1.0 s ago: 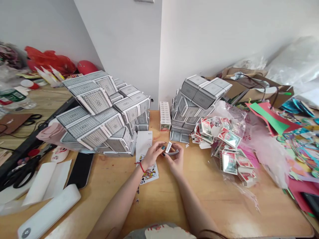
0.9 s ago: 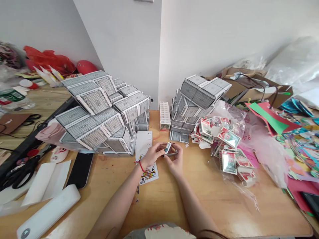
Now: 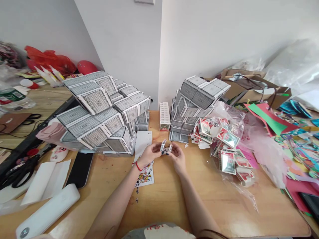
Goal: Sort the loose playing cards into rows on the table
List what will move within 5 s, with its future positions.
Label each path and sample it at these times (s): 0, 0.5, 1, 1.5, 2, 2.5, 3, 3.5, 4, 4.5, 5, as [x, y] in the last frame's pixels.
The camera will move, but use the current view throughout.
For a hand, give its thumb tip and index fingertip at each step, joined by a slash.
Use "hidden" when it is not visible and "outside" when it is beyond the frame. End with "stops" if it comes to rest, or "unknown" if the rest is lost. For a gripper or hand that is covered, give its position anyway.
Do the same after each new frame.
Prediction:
folded playing card piece: [166, 149] [167, 150] [167, 150] [166, 151] [167, 150] [165, 149] [166, 148] [165, 150] [166, 154] stops
left hand: [164, 154]/[164, 144] [166, 159]/[166, 146] [167, 159]/[165, 148] [164, 157]/[165, 147] [163, 156]/[165, 147] [163, 154]/[164, 146] [164, 152]/[164, 148] [162, 150]/[163, 150] [163, 151]/[164, 150] [169, 158]/[169, 154] [166, 153]/[166, 155]
right hand: [168, 153]/[173, 143] [171, 152]/[173, 143] [171, 153]/[171, 143] [169, 151]/[165, 153] [173, 149]/[169, 159] [169, 153]/[168, 147] [171, 153]/[168, 148] [170, 153]/[166, 149] [171, 152]/[170, 154] [173, 149]/[171, 152] [171, 148]/[169, 150]

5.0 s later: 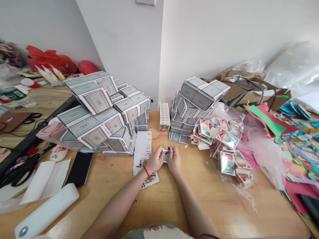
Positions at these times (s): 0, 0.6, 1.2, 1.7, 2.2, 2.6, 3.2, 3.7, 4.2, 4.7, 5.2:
folded playing card piece: [166, 156] [165, 155] [167, 154] [167, 154] [168, 151] [191, 143] [190, 140] hidden hidden hidden hidden
stack of loose playing cards: [149, 177] [149, 177] [149, 177] [149, 177] [149, 177] [149, 177] [149, 177] [148, 175] [146, 161] [146, 157] [145, 162]
left hand: [165, 153]/[165, 155] [164, 150]/[162, 156] [165, 148]/[164, 154] [165, 148]/[162, 159] [164, 148]/[163, 155] [162, 147]/[165, 148] [164, 148]/[167, 152] [157, 174]/[157, 156] [143, 172]/[144, 156] [140, 160]/[144, 153] [139, 156]/[142, 155]
right hand: [170, 149]/[168, 150] [168, 151]/[166, 152] [171, 150]/[170, 154] [173, 148]/[171, 155] [173, 150]/[173, 156] [188, 144]/[186, 147] [187, 142]/[184, 147] [184, 145]/[181, 150] [150, 171]/[152, 150] [150, 164]/[150, 151] [150, 166]/[149, 155]

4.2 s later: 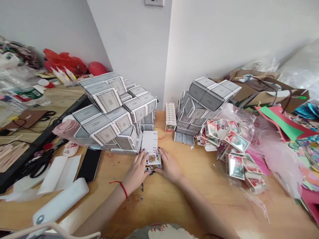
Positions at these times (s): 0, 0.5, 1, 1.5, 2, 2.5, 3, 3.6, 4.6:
stack of loose playing cards: [153, 160] [154, 155] [153, 160] [154, 166] [173, 158] [171, 154] [172, 156] [169, 157] [163, 156]
left hand: [149, 170]/[150, 155] [145, 159]/[150, 152] [146, 155]/[148, 154] [143, 166]/[152, 160] [172, 170]/[171, 152] [167, 153]/[167, 152] [165, 151]/[165, 149] [148, 150]/[156, 143] [157, 155]/[159, 152]
right hand: [155, 170]/[158, 149] [155, 163]/[155, 150] [156, 165]/[154, 154] [154, 178]/[156, 153] [173, 161]/[173, 156] [178, 153]/[176, 154] [173, 160]/[174, 153] [173, 159]/[173, 154] [164, 161]/[165, 155]

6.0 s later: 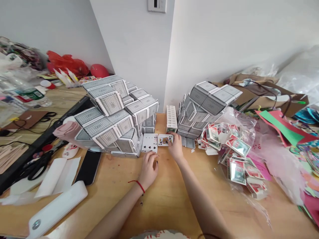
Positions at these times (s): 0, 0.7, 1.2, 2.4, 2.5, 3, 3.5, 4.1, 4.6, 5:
left hand: [155, 164]/[159, 158] [156, 154]/[156, 144] [164, 152]/[167, 139] [166, 149]/[167, 140] [166, 149]/[167, 141] [157, 152]/[156, 141] [159, 155]/[160, 144] [159, 155]/[166, 150] [152, 159]/[156, 148] [151, 155]/[156, 148]
right hand: [171, 142]/[171, 133] [165, 150]/[163, 142] [168, 156]/[163, 149] [168, 155]/[167, 144] [168, 155]/[167, 143] [166, 156]/[164, 147] [169, 154]/[170, 144] [173, 157]/[173, 148] [161, 153]/[160, 145] [167, 154]/[162, 148]

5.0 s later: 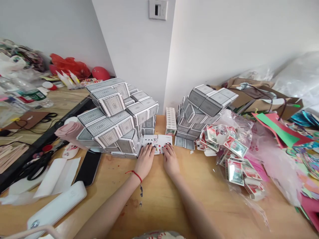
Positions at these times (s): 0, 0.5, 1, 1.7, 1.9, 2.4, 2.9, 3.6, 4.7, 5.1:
left hand: [150, 156]/[156, 149] [158, 156]/[162, 150] [148, 156]/[154, 148] [149, 156]/[156, 149] [151, 156]/[158, 149] [151, 153]/[158, 143] [154, 154]/[160, 141] [156, 157]/[160, 144] [153, 165]/[154, 155] [147, 167]/[153, 157]
right hand: [167, 155]/[161, 149] [170, 156]/[168, 144] [168, 155]/[163, 147] [171, 155]/[168, 151] [173, 155]/[169, 149] [167, 153]/[164, 146] [165, 153]/[166, 144] [167, 154]/[167, 145] [174, 153]/[175, 154] [178, 153]/[177, 154]

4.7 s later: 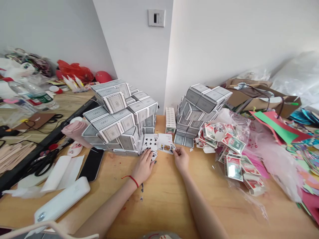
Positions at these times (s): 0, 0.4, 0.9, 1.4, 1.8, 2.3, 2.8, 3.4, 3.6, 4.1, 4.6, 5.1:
eight of spades card: [152, 155] [152, 156] [153, 159] [163, 152] [170, 145] [169, 147] stops
face playing card: [168, 148] [171, 147] [175, 144] [173, 144] [163, 142] [163, 144] [162, 146] stops
left hand: [154, 162]/[155, 153] [148, 164]/[154, 154] [148, 158]/[151, 155] [161, 154]/[162, 155] [167, 147]/[165, 147] [165, 146]/[162, 150] [164, 146]/[159, 150] [164, 146]/[159, 151] [165, 146]/[159, 150] [165, 146]/[159, 150] [164, 146]/[160, 151] [164, 146]/[167, 147]
right hand: [174, 150]/[175, 151] [177, 150]/[177, 151] [182, 149]/[185, 144] [178, 150]/[179, 145] [176, 147]/[173, 148] [173, 146]/[173, 151] [171, 148]/[171, 150] [171, 149]/[170, 147] stops

